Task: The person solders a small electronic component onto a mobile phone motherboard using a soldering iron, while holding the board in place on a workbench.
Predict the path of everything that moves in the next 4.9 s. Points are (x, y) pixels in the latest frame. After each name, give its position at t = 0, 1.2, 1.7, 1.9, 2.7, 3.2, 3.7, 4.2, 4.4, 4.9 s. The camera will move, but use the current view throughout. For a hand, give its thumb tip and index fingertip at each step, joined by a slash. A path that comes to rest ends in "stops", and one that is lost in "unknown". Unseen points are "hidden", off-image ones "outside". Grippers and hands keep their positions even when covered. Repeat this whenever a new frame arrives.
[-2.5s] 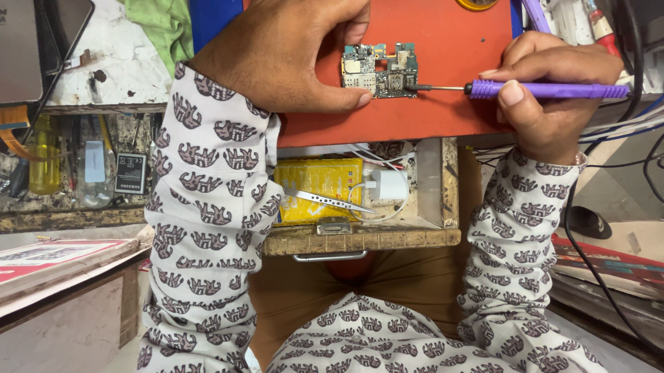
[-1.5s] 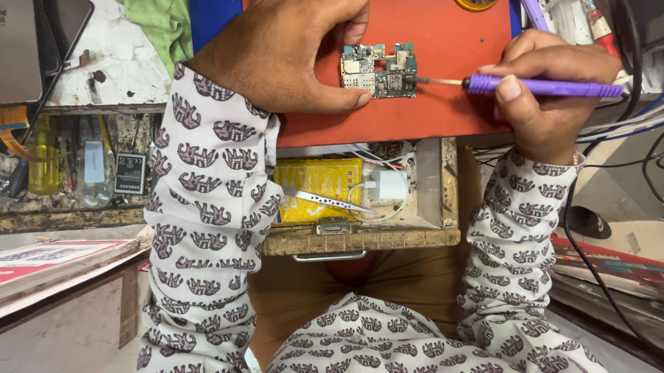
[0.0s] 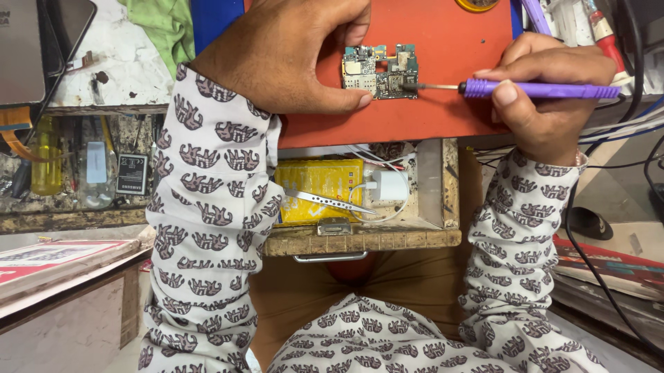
right hand: (497, 80)/(490, 74) (493, 81)/(488, 71) (490, 82)/(485, 68) (488, 83)/(485, 69) (488, 85)/(484, 71) (488, 83)/(481, 67) (486, 89)/(482, 69) stops

